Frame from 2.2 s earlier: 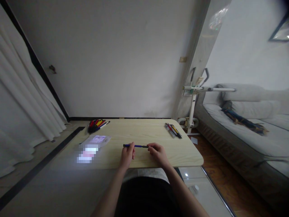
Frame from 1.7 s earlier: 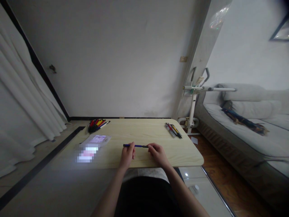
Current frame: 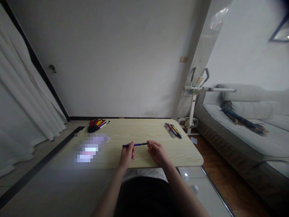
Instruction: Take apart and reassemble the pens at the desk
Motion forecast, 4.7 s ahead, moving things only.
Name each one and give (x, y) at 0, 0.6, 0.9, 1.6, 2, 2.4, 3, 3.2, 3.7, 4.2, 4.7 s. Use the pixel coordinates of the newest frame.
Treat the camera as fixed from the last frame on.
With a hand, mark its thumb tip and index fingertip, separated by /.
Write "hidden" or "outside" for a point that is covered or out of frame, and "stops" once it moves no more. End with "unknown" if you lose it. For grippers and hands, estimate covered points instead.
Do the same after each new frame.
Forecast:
right hand: (150, 144)/(148, 142) (149, 145)/(147, 144) (149, 145)/(146, 145) (149, 144)/(147, 152) (149, 144)/(146, 152) (149, 144)/(148, 155) (148, 148)/(148, 155) (148, 147)/(148, 154) (148, 146)/(149, 155) (148, 146)/(148, 155) (147, 148)/(146, 150)

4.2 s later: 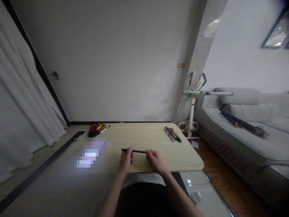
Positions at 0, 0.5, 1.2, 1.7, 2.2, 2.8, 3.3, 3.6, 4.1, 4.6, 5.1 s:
left hand: (133, 148)/(132, 158) (133, 148)/(133, 157) (133, 148)/(133, 158) (134, 149)/(133, 158) (132, 148)/(132, 158) (131, 147)/(133, 155) (130, 147)/(128, 147) (130, 147)/(130, 148) (129, 146)/(131, 147) stops
right hand: (147, 150)/(148, 160) (146, 152)/(146, 155) (147, 152)/(145, 157) (147, 151)/(147, 161) (145, 153)/(145, 157) (146, 152)/(145, 155) (146, 152)/(145, 154) (147, 152)/(145, 155) (147, 152)/(144, 155) (148, 151)/(145, 158) (148, 150)/(145, 159)

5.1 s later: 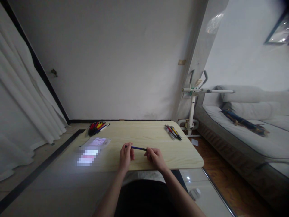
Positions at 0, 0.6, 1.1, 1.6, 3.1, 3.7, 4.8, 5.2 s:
right hand: (148, 148)/(145, 157) (149, 147)/(145, 157) (149, 147)/(145, 157) (149, 147)/(145, 157) (147, 149)/(146, 150) (148, 149)/(148, 147) (148, 148)/(148, 150) (149, 147)/(148, 152)

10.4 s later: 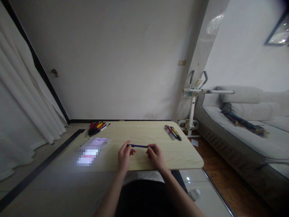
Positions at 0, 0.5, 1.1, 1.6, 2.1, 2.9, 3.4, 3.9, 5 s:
left hand: (132, 146)/(130, 141) (132, 146)/(130, 141) (132, 146)/(130, 142) (131, 146)/(130, 142) (131, 146)/(130, 142) (129, 145)/(129, 150) (128, 145)/(130, 152) stops
right hand: (149, 148)/(149, 147) (149, 147)/(149, 148) (149, 147)/(149, 151) (149, 147)/(148, 153) (149, 147)/(148, 156) (150, 147)/(147, 153) (150, 147)/(147, 152) (150, 147)/(149, 154) (151, 147)/(150, 157)

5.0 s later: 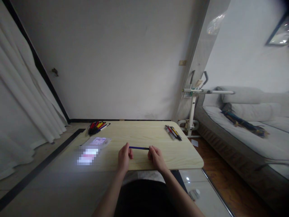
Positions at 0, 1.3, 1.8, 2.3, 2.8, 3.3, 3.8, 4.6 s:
blue pen: (139, 148) (139, 148) (140, 148) (139, 148) (137, 147) (138, 149) (138, 149) (166, 128)
left hand: (129, 145)/(129, 154) (129, 145)/(130, 149) (131, 145)/(132, 149) (130, 145)/(131, 148) (130, 146)/(130, 145) (130, 145)/(130, 146) (130, 145)/(129, 144) (130, 146)/(130, 144)
right hand: (151, 147)/(150, 157) (150, 147)/(151, 157) (152, 146)/(152, 156) (150, 147)/(150, 156) (148, 149)/(146, 147) (147, 154)/(144, 152) (147, 152)/(145, 153) (171, 134)/(171, 133)

